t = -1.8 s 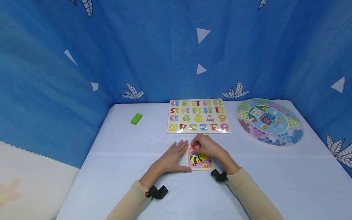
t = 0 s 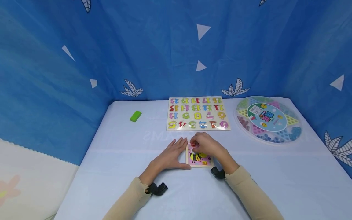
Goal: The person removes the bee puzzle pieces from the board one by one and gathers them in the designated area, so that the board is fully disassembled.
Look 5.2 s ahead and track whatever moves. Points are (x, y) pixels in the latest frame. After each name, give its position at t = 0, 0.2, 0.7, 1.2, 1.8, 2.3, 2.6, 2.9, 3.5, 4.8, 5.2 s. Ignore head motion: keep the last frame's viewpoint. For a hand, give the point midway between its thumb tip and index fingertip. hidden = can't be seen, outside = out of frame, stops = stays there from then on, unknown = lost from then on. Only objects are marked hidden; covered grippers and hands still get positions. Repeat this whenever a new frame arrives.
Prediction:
pink puzzle piece with red flower: (193, 145) (192, 145) (194, 146) (203, 144) (214, 145) (218, 145) (219, 145) (220, 145) (219, 145) hidden hidden
right hand: (191, 148) (191, 148) (194, 148) (203, 147) (215, 147) (219, 146) (219, 146) (219, 146) (220, 146) (205, 147) (199, 148)

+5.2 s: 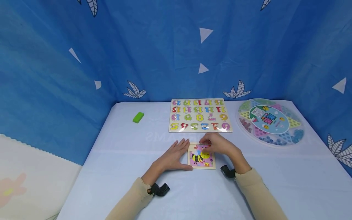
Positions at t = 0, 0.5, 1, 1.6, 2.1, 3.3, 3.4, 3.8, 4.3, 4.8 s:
pink puzzle piece with blue wing tip: (201, 147) (200, 147) (201, 147) (201, 147) (201, 147) (200, 147) (200, 148) (202, 147) (208, 147) (218, 148)
right hand: (201, 149) (198, 151) (198, 152) (198, 151) (199, 151) (200, 150) (200, 151) (202, 150) (208, 150) (217, 151)

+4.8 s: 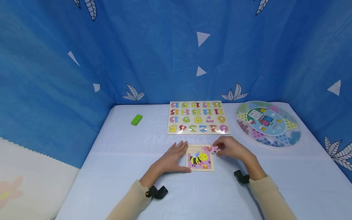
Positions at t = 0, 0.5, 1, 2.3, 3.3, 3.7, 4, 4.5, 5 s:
pink puzzle piece with blue wing tip: (216, 150) (223, 149) (229, 148) (230, 148) (229, 148) hidden hidden hidden hidden
right hand: (215, 152) (222, 152) (229, 151) (231, 150) (224, 150) (213, 151) (207, 152) (204, 153) (205, 154)

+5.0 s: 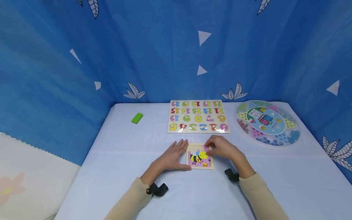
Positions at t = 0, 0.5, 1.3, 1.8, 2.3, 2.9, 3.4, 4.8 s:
pink puzzle piece with bee antennae: (206, 148) (206, 148) (206, 148) (205, 148) (206, 147) (207, 147) (211, 146) (232, 147)
right hand: (205, 152) (205, 152) (205, 151) (205, 150) (206, 150) (207, 150) (211, 149) (233, 148)

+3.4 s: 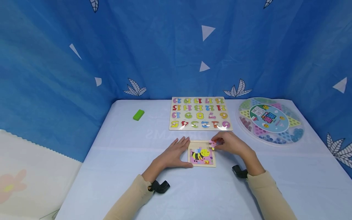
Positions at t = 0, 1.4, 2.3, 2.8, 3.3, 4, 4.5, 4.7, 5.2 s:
pink puzzle piece with bee antennae: (213, 144) (235, 145) (244, 146) stops
right hand: (213, 147) (236, 147) (244, 147) (245, 147) (244, 147) (244, 147) (235, 148) (229, 150) (216, 151)

